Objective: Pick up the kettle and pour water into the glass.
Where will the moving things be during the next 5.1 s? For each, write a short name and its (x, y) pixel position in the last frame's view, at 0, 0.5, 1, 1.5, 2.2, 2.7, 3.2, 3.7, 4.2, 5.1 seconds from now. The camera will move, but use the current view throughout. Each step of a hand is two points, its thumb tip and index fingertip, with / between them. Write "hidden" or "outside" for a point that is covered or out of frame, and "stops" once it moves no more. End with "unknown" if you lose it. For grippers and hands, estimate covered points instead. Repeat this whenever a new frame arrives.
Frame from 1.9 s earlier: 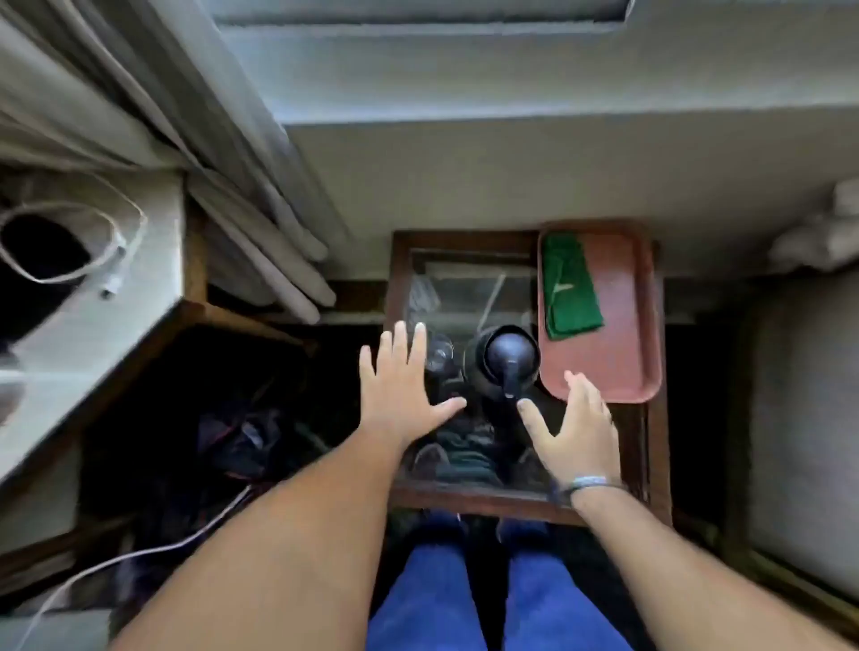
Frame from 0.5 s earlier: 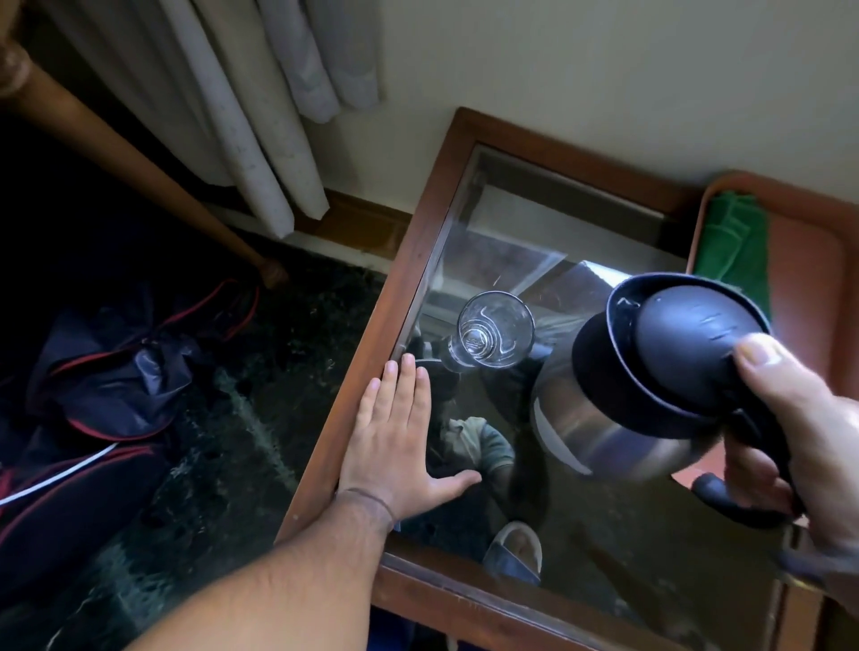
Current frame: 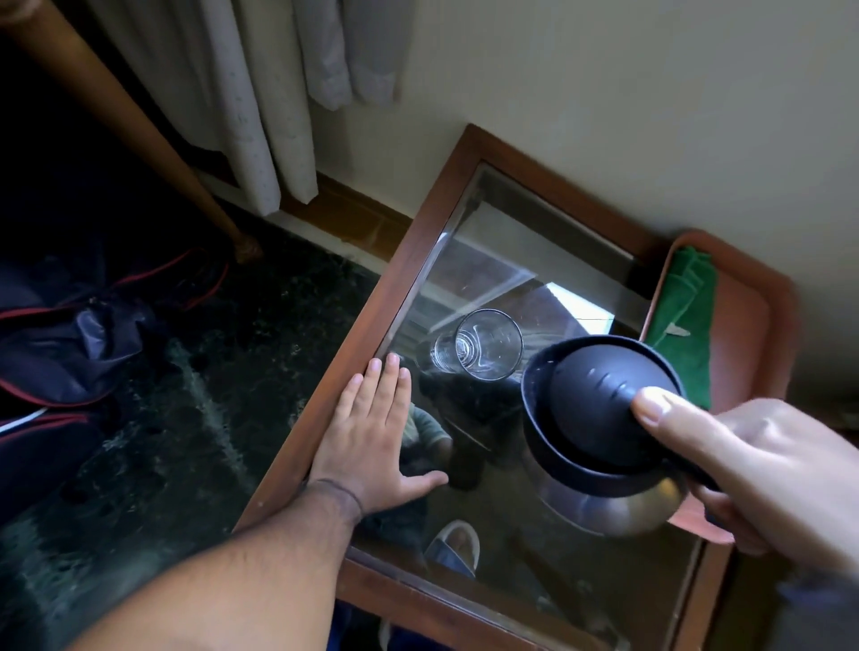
steel kettle with black lid: hidden hidden (583, 409) (597, 402) (604, 397) (615, 390) (622, 394) (635, 387) (641, 382) (626, 381)

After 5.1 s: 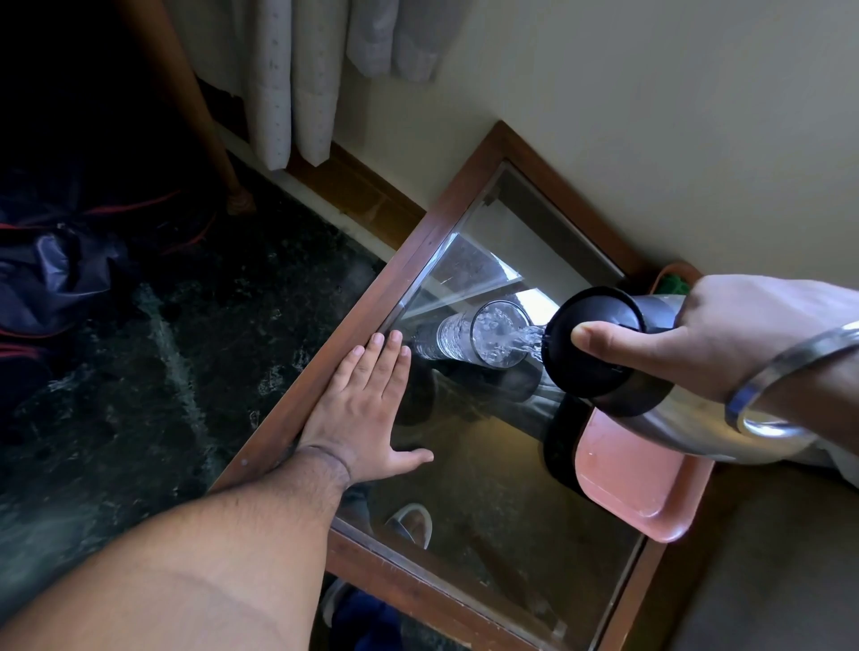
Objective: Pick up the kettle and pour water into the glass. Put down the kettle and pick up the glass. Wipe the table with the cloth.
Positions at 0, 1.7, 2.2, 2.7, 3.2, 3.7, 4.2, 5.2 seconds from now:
steel kettle with black lid: (655, 380) hidden hidden (672, 298) stops
clear drinking glass: (483, 334) (483, 334) (483, 334) (483, 334) (491, 328) (454, 293) (430, 271) (494, 259)
green cloth: (672, 285) (672, 285) (672, 285) (672, 285) (694, 342) (617, 430) (508, 338) (533, 454)

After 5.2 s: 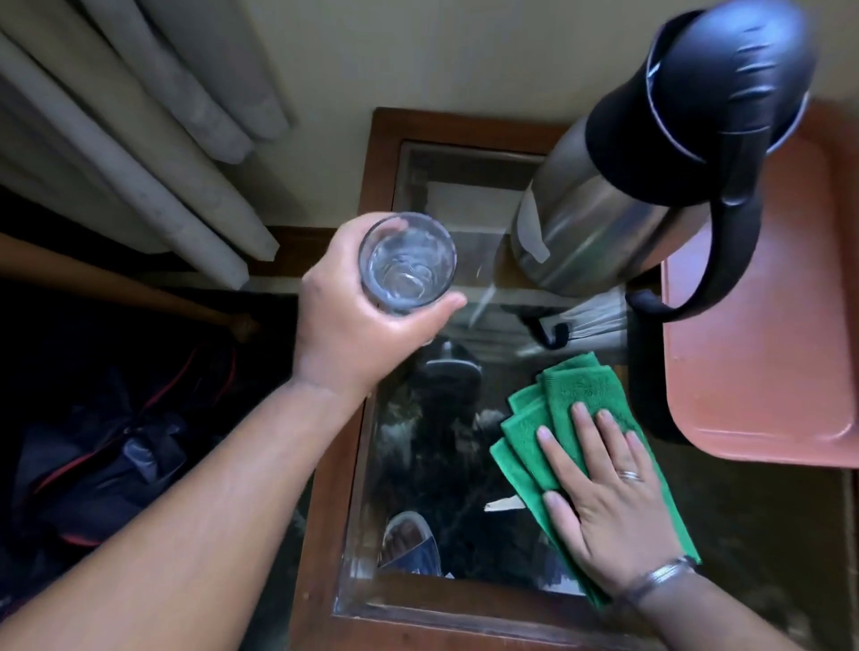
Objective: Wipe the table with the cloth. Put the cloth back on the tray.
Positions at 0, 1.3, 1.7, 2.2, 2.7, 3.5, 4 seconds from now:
clear drinking glass: (407, 264) (452, 219) stops
green cloth: (584, 463) (560, 414) (622, 418) (539, 398) (660, 512) hidden outside
left hand: (459, 295)/(397, 228) (461, 485)/(392, 360) (451, 532)/(390, 370) (451, 532)/(392, 371) (447, 531)/(395, 370) (515, 473)/(439, 359) (527, 432)/(477, 316)
right hand: (550, 482)/(548, 428) (493, 413)/(509, 359) (532, 410)/(544, 358) (469, 403)/(462, 347) (532, 462)/(543, 400) outside (693, 318)/(670, 254)

